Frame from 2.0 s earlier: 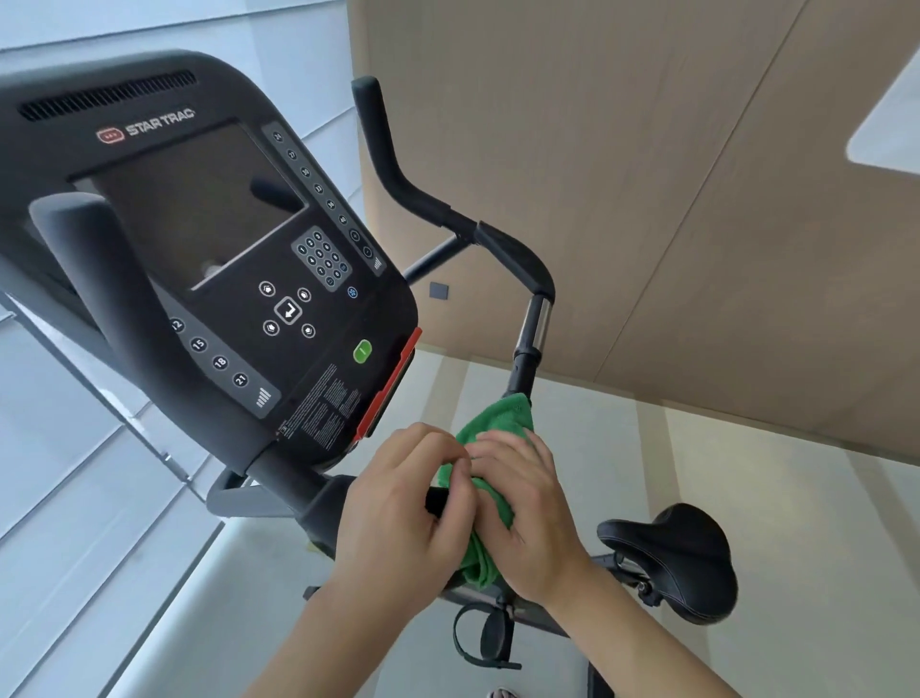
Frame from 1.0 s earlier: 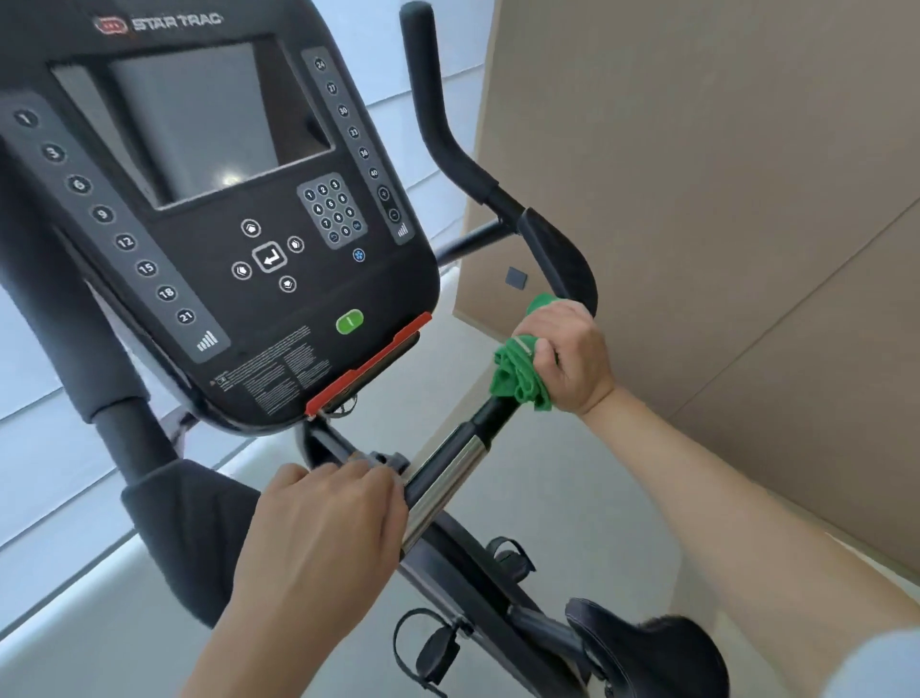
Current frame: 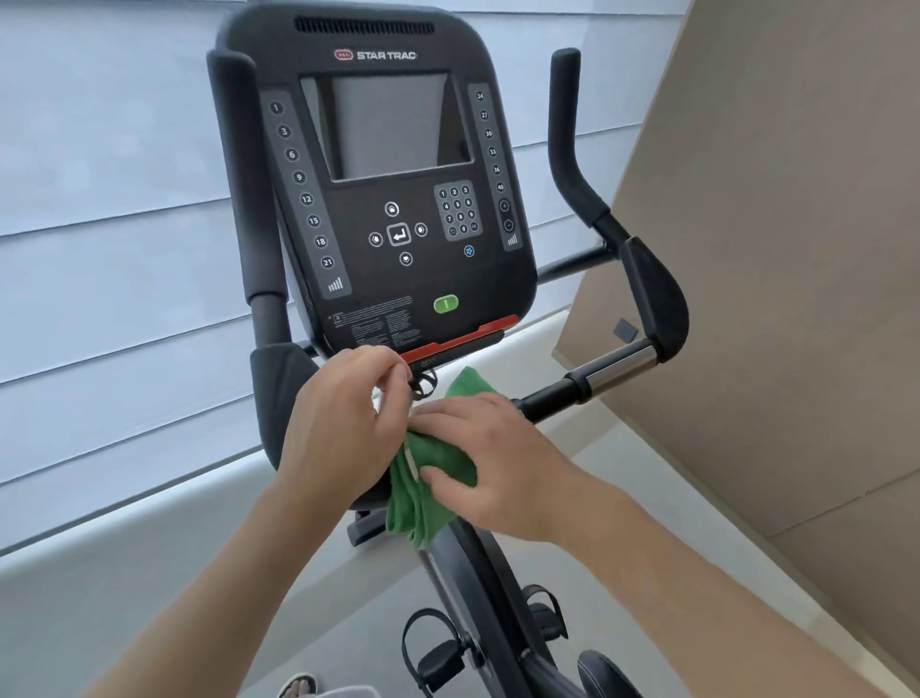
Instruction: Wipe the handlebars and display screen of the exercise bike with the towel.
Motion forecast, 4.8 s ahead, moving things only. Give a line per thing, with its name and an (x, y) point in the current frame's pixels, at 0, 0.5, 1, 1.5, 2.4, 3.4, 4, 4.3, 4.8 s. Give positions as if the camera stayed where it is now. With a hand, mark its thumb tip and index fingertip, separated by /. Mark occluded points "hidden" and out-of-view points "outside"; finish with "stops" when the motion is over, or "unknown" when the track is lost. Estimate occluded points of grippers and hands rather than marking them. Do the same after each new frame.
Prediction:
green towel: (436, 463) (432, 473) (453, 464) (454, 454) (538, 413) (601, 380) (479, 443) (507, 409) (526, 421)
left hand: (393, 371)/(401, 389) (403, 378)/(402, 401) (399, 376)/(397, 401) (386, 386)/(397, 392) (433, 400)/(442, 409) (515, 436)/(474, 438) (477, 393)/(482, 365) (464, 395)/(476, 373) (473, 383)/(479, 375)
right hand: (424, 468)/(407, 428) (440, 466)/(427, 444) (475, 476)/(454, 449) (444, 430)/(434, 413) (531, 412)/(523, 394) (626, 398)/(602, 375) (468, 450)/(461, 423) (429, 464)/(416, 438) (522, 424)/(523, 405)

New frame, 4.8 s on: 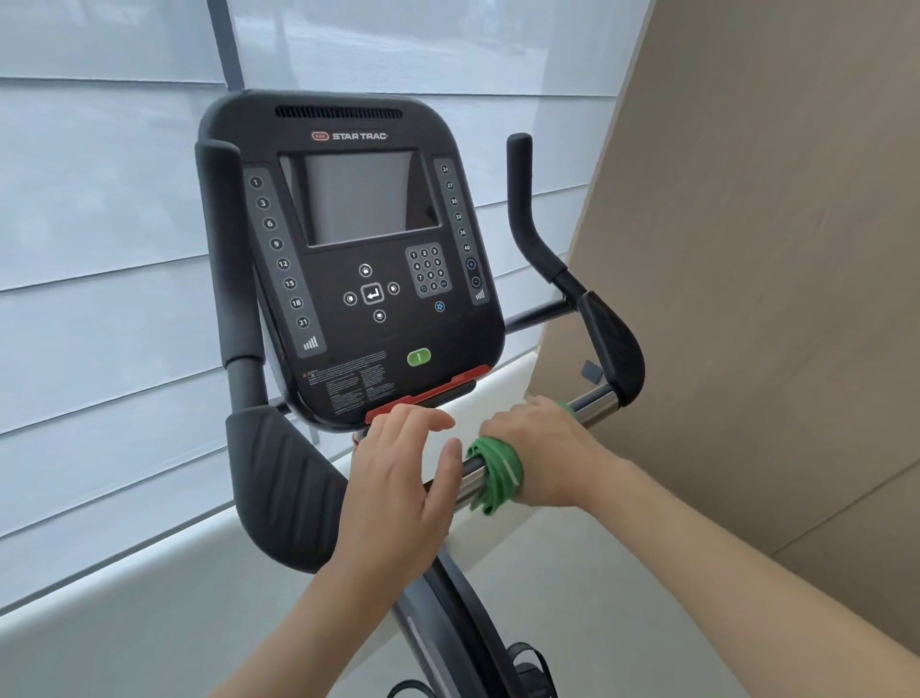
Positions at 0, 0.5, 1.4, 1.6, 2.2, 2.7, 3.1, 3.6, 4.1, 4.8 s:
green towel: (500, 469) (455, 504) (489, 467) (480, 473) (542, 635) outside hidden hidden hidden hidden
left hand: (448, 436)/(453, 427) (423, 435)/(436, 430) (409, 438)/(441, 443) (430, 448)/(456, 455) (468, 523)/(488, 529) outside unknown
right hand: (497, 472)/(496, 453) (455, 497)/(444, 469) (499, 480)/(490, 453) (480, 484)/(472, 452) (571, 664)/(560, 646) outside unknown

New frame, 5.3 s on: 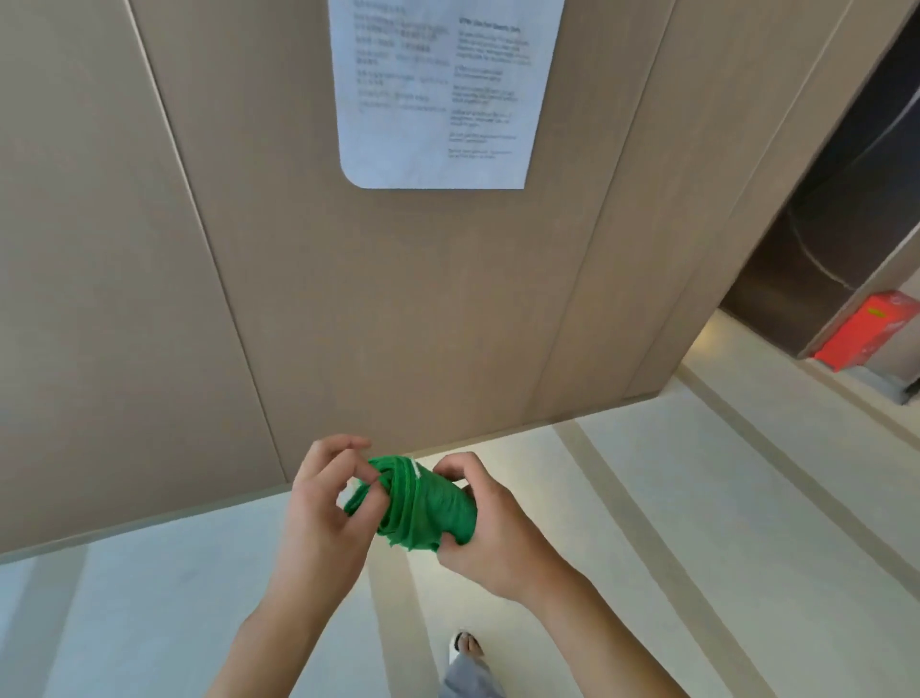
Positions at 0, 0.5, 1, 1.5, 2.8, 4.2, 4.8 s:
green towel: (417, 504) (293, 378) (178, 364) outside hidden hidden outside
left hand: (372, 493)/(378, 497) (240, 382)/(248, 379) (95, 390)/(107, 382) outside unknown
right hand: (445, 538)/(434, 486) (310, 362)/(294, 365) (188, 348)/(178, 353) outside unknown

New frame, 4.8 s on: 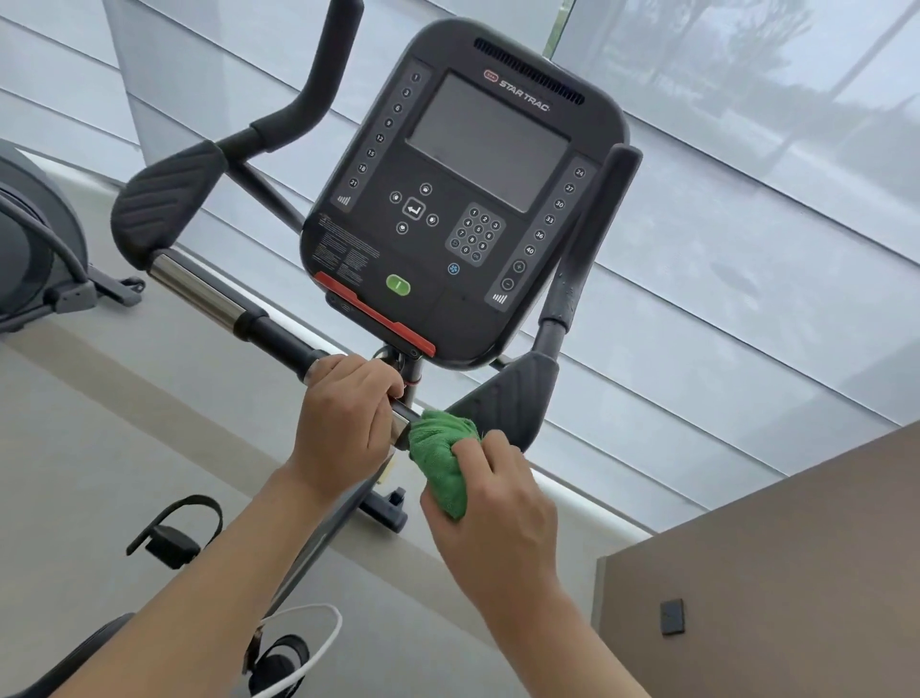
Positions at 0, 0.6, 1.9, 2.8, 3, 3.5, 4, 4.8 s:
green towel: (444, 456) (473, 372) (477, 418) (463, 383) (456, 384) (513, 381) (515, 434) (441, 508)
left hand: (374, 384)/(390, 393) (377, 383)/(386, 398) (380, 383)/(388, 398) (376, 386)/(385, 397) (377, 388)/(387, 399) (377, 383)/(384, 403) (444, 378)/(434, 404) (440, 371)/(430, 401)
right hand: (438, 486)/(456, 469) (479, 390)/(493, 386) (432, 391)/(480, 408) (427, 373)/(471, 392) (436, 358)/(472, 383) (505, 389)/(518, 365) (501, 451)/(528, 412) (471, 468)/(484, 460)

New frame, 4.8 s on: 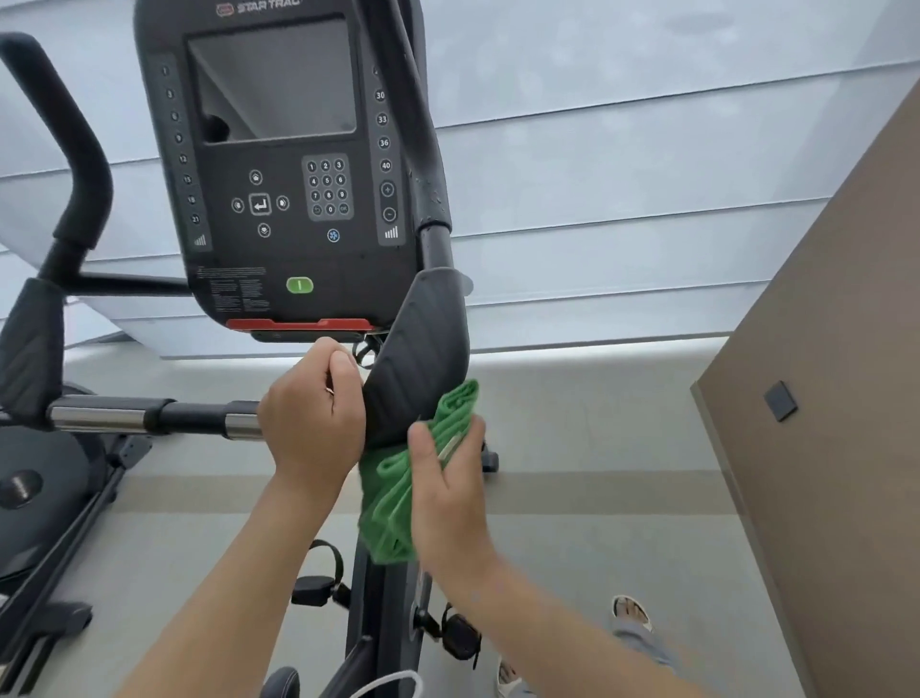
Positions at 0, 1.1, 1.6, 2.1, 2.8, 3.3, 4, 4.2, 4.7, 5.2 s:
green towel: (407, 478) (442, 338) (382, 332) (430, 325) outside (354, 7) (350, 18) (330, 4) (340, 11) outside
left hand: (328, 355)/(346, 386) (305, 356)/(333, 389) (297, 355)/(320, 392) (323, 317)/(353, 343) (400, 246)/(405, 262) (409, 253)/(414, 280) stops
right hand: (412, 426)/(432, 406) (437, 381)/(417, 317) (381, 343)/(364, 303) (456, 321)/(407, 294) outside (301, 4)/(319, 13) (299, 6)/(331, 19) outside/(342, 3) outside/(350, 10) (341, 86)/(363, 69)

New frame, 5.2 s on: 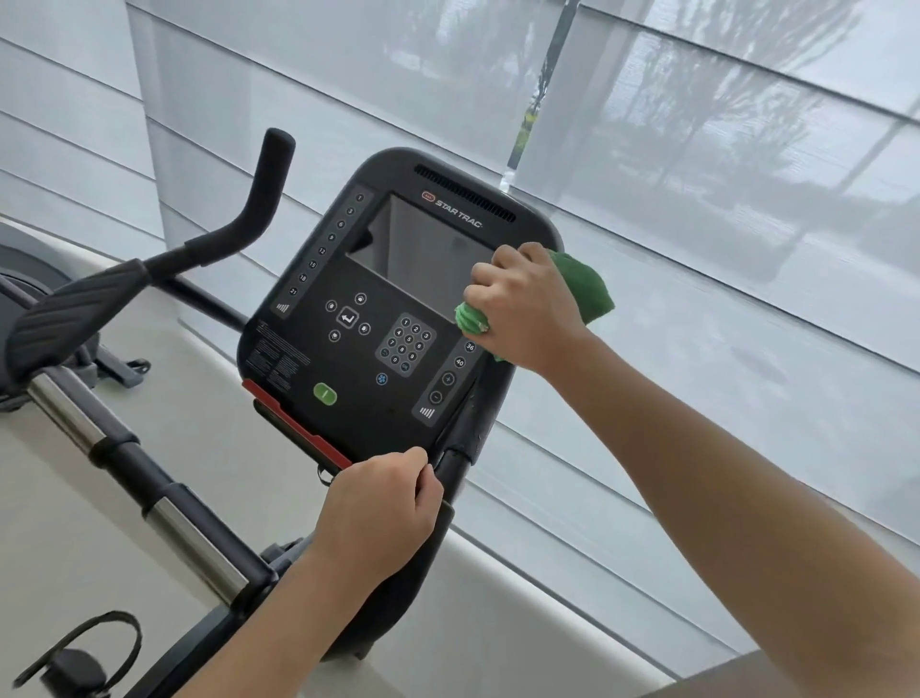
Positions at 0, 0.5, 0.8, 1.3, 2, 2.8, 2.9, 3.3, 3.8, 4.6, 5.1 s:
green towel: (553, 292) (488, 342) (462, 411) (512, 367) (457, 494) (514, 294) (491, 336) (429, 431) (487, 388) (558, 403) (527, 377)
left hand: (426, 465)/(412, 499) (426, 467)/(412, 498) (426, 468)/(412, 498) (413, 474)/(400, 509) (387, 458)/(374, 495) (387, 465)/(378, 500) (386, 466)/(377, 500) (374, 481)/(362, 516) (377, 469)/(386, 480) (472, 435)/(482, 404) (470, 447)/(486, 415)
right hand: (467, 312)/(490, 312) (472, 339)/(497, 318) (446, 417)/(456, 400) (524, 380)/(526, 330) (455, 499)/(431, 462) (480, 339)/(484, 320) (457, 375)/(468, 372) (413, 453)/(419, 443) (487, 385)/(491, 362) (552, 400)/(563, 375) (519, 390)/(525, 372)

